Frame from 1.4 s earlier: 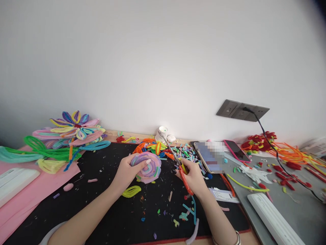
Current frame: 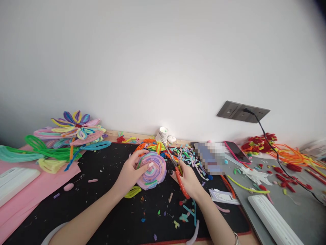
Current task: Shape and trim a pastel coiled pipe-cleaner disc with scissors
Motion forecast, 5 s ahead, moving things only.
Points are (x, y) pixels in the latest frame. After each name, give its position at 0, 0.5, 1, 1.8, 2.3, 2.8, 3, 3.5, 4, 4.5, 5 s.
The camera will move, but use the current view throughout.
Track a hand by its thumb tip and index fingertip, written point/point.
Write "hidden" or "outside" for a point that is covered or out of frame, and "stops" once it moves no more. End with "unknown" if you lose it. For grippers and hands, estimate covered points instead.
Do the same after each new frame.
orange-handled scissors: (176, 169) (174, 175) (173, 175) (175, 176) (178, 172) (176, 173) (176, 173) (174, 176) (174, 177) (175, 177) (179, 172)
left hand: (152, 163)/(149, 153) (151, 163)/(148, 156) (151, 164)/(149, 158) (152, 164)/(149, 160) (152, 165)/(150, 159) (151, 163)/(144, 153) (150, 161)/(143, 152) (149, 158)/(146, 154) (150, 160)/(147, 159) (150, 160)/(147, 159) (152, 162)/(148, 161)
right hand: (172, 172)/(178, 173) (171, 179)/(178, 178) (170, 181)/(179, 180) (171, 182)/(183, 182) (172, 177)/(184, 179) (171, 181)/(180, 179) (171, 181)/(180, 178) (169, 184)/(179, 180) (171, 183)/(180, 181) (172, 183)/(182, 183) (175, 180)/(181, 177)

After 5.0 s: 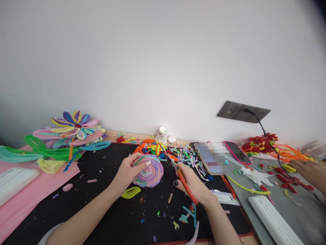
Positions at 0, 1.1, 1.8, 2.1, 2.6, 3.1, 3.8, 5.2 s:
orange-handled scissors: (178, 173) (174, 177) stops
right hand: (174, 180)/(181, 178) (172, 183)/(182, 181) (171, 188)/(178, 182) (173, 189)/(179, 181) (172, 188)/(178, 180) stops

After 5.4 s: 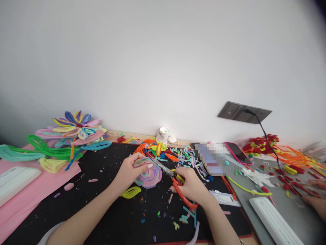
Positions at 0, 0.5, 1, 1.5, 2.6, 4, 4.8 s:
pastel coiled pipe-cleaner disc: (148, 172) (149, 168) (148, 170) (149, 174) (158, 174) (149, 160) (149, 164)
orange-handled scissors: (173, 177) (178, 173) (176, 175) (175, 179) (183, 166) (174, 175) (174, 176)
left hand: (152, 165)/(147, 164) (150, 160)/(146, 155) (151, 164)/(146, 158) (152, 168)/(148, 166) (158, 173)/(158, 161) (146, 156)/(146, 151) (148, 159)/(147, 154)
right hand: (172, 187)/(183, 183) (174, 180)/(182, 177) (173, 181)/(180, 178) (172, 187)/(182, 184) (167, 174)/(178, 173) (168, 179)/(180, 182) (169, 181)/(179, 179)

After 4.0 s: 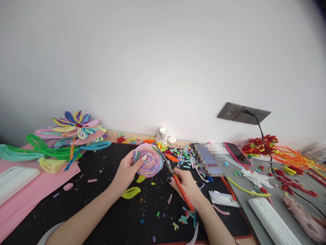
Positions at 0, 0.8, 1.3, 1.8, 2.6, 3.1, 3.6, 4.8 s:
pastel coiled pipe-cleaner disc: (148, 160) (149, 164) (149, 165) (149, 167) (149, 169) (149, 170) (148, 165) (147, 163)
orange-handled scissors: (174, 176) (174, 176) (174, 176) (174, 175) (173, 176) (174, 177) (178, 169) hidden
left hand: (146, 156)/(146, 151) (148, 159)/(147, 154) (149, 159)/(148, 153) (149, 163)/(148, 154) (150, 164)/(149, 157) (150, 165)/(149, 157) (149, 159)/(148, 154) (149, 159)/(146, 156)

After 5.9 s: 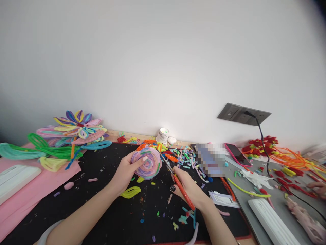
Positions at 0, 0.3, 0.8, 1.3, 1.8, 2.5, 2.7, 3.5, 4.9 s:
pastel coiled pipe-cleaner disc: (146, 163) (148, 164) (149, 167) (148, 168) (148, 169) (146, 171) (146, 172) (144, 176) (142, 182)
left hand: (148, 157)/(147, 155) (148, 159)/(147, 159) (149, 161)/(148, 160) (149, 161)/(149, 159) (150, 162)/(150, 160) (150, 162)/(149, 160) (150, 164)/(150, 161) (149, 167)/(148, 165) (150, 174)/(151, 170)
right hand: (167, 185)/(177, 183) (167, 185)/(177, 183) (168, 183)/(180, 184) (169, 188)/(179, 185) (170, 185)/(180, 186) (172, 186)/(182, 187) (170, 188)/(181, 189) (170, 191)/(181, 188) (170, 188)/(184, 187)

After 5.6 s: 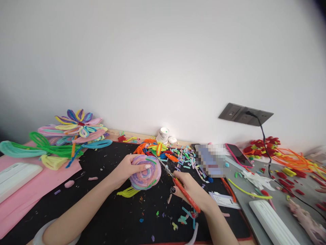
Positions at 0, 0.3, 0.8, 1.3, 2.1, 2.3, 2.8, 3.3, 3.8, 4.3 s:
left hand: (151, 166)/(151, 163) (151, 165)/(150, 162) (152, 166)/(151, 164) (151, 164)/(151, 161) (151, 164)/(150, 159) (150, 163)/(149, 158) (151, 165)/(149, 162) (152, 166)/(147, 167) (151, 164)/(150, 161) (149, 161)/(150, 157)

